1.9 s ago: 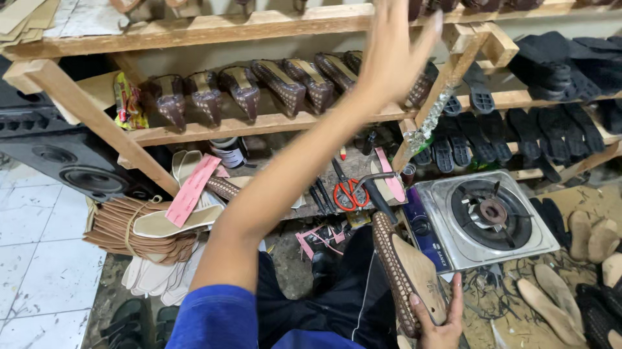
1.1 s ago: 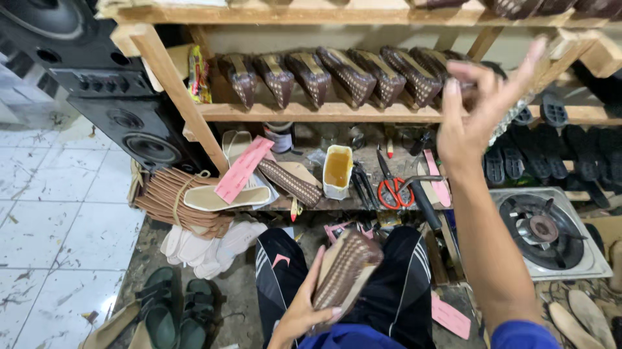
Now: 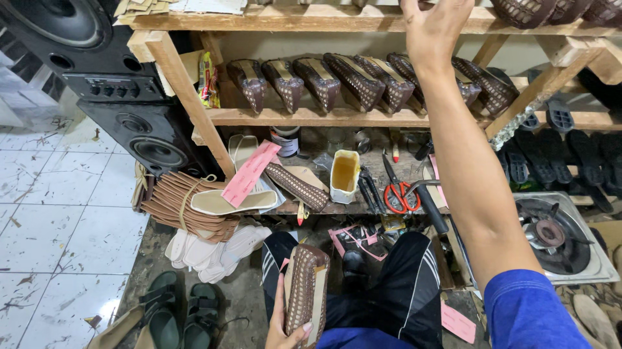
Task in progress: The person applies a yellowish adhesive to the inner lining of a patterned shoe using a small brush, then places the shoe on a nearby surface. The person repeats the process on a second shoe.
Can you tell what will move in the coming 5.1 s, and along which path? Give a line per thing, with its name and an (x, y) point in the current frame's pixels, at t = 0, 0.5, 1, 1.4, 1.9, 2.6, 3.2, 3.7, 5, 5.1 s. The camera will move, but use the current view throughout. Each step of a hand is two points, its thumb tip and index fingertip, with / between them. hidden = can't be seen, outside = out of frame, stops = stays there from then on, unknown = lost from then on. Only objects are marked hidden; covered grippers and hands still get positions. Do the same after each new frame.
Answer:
brown woven-pattern shoe on a last: (305, 293) (303, 293) (301, 292) (276, 288) (275, 296) (314, 243) (268, 276) (265, 317) (345, 219) (345, 218)
left hand: (308, 323)/(282, 275) (306, 321)/(279, 276) (306, 319)/(277, 275) (253, 306)/(276, 270) (250, 298)/(275, 270) (290, 239)/(320, 225) (268, 282)/(248, 265) (253, 336)/(240, 315) (349, 254)/(337, 239) (346, 251)/(338, 238)

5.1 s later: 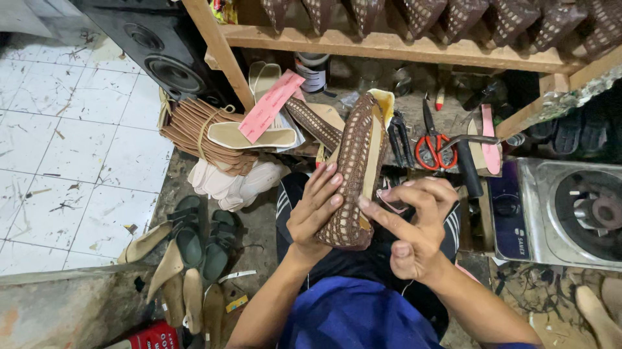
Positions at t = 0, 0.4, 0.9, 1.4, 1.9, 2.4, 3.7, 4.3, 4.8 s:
brown woven-pattern shoe on a last: (356, 173) (355, 174) (355, 175) (355, 180) (333, 182) (322, 176) (347, 191) (346, 205) (344, 207)
left hand: (352, 208)/(343, 194) (354, 208)/(343, 192) (354, 209)/(343, 191) (353, 209)/(344, 187) (329, 203)/(316, 180) (320, 199)/(309, 178) (347, 208)/(339, 176) (354, 227)/(344, 175) (356, 236)/(344, 178)
right hand: (393, 241)/(362, 198) (396, 226)/(365, 188) (400, 229)/(365, 193) (397, 239)/(363, 203) (398, 134)/(382, 115) (380, 160)/(370, 154) (394, 217)/(356, 188) (386, 225)/(356, 192) (387, 228)/(359, 200)

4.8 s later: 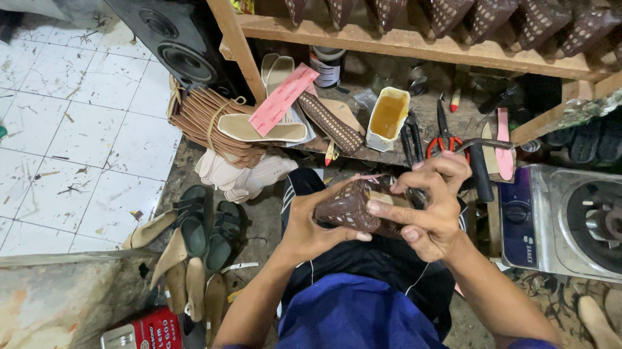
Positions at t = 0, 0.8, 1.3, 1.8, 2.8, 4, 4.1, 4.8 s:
brown woven-pattern shoe on a last: (355, 207) (356, 229) (357, 234) (344, 220) (340, 214) (337, 226) stops
left hand: (366, 236)/(357, 177) (343, 210)/(336, 169) (337, 199)/(337, 169) (312, 188)/(333, 175) (322, 193)/(318, 163) (315, 193)/(329, 168) (318, 194)/(331, 167) (320, 188)/(337, 166)
right hand: (400, 230)/(372, 200) (387, 209)/(366, 176) (373, 204)/(360, 175) (403, 136)/(386, 113) (357, 195)/(359, 148) (366, 203)/(352, 166) (369, 202)/(354, 161) (368, 216)/(355, 183)

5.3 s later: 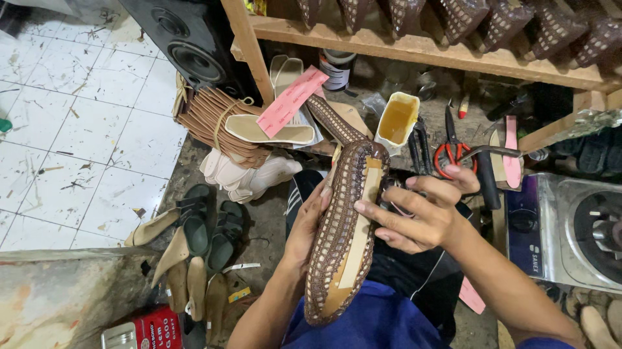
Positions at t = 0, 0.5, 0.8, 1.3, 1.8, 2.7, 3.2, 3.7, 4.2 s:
brown woven-pattern shoe on a last: (345, 231) (332, 217) (336, 222) (352, 210) (353, 211) (358, 208) (359, 207) (356, 203) (342, 202)
left hand: (327, 191)/(342, 170) (310, 190)/(348, 188) (309, 200)/(342, 194) (329, 196)/(347, 171) (331, 199)/(345, 171) (334, 196)/(347, 166) (333, 193)/(349, 164) (329, 187)/(347, 169) (317, 196)/(328, 167)
right hand: (375, 228)/(362, 198) (414, 123)/(406, 110) (409, 150)/(392, 138) (405, 198)/(386, 166) (391, 208)/(381, 170) (390, 230)/(375, 203) (385, 238)/(370, 210) (377, 250)/(361, 222) (409, 148)/(392, 127)

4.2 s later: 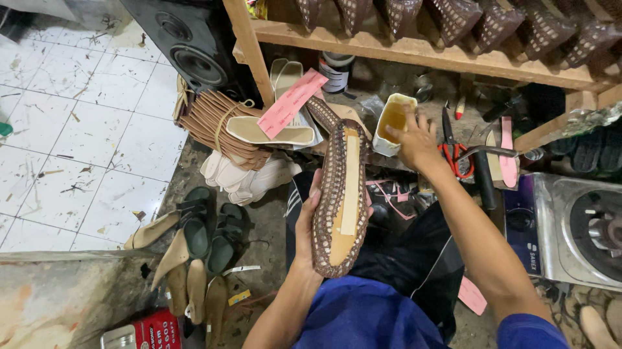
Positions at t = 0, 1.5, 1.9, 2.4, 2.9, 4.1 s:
brown woven-pattern shoe on a last: (341, 198) (362, 180) (362, 180) (360, 181) (356, 182) (354, 179)
left hand: (316, 191)/(327, 164) (332, 190)/(341, 146) (334, 187)/(341, 145) (331, 181)/(338, 145) (331, 180)/(335, 146) (333, 186)/(332, 145)
right hand: (406, 148)/(389, 127) (386, 233)/(368, 192) (385, 232)/(365, 195) (381, 236)/(363, 201) (373, 243)/(355, 210) (381, 214)/(362, 194)

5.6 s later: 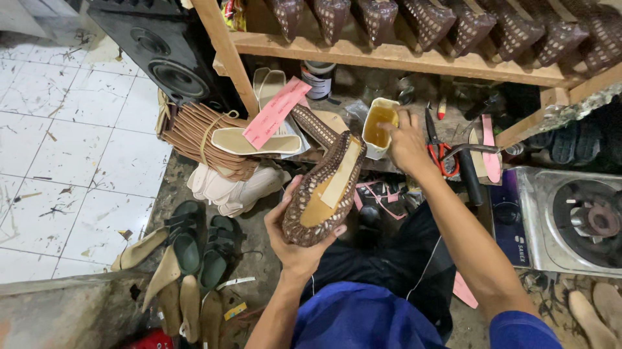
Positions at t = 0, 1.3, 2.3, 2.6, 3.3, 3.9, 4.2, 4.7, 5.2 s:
brown woven-pattern shoe on a last: (325, 190) (350, 180) (355, 184) (356, 183) (355, 186) (337, 189) (335, 192) (350, 178) (353, 184)
left hand: (344, 231)/(290, 197) (368, 226)/(338, 200) (373, 226)/(340, 196) (374, 225)/(339, 195) (374, 226)/(341, 191) (357, 217)/(315, 182) (355, 221)/(311, 190) (372, 214)/(340, 192) (373, 223)/(342, 195)
right hand: (394, 143)/(376, 125) (382, 216)/(359, 184) (391, 236)/(359, 200) (391, 238)/(358, 205) (388, 238)/(358, 209) (399, 139)/(389, 124) (393, 154)/(377, 140) (393, 223)/(359, 193) (391, 228)/(362, 203)

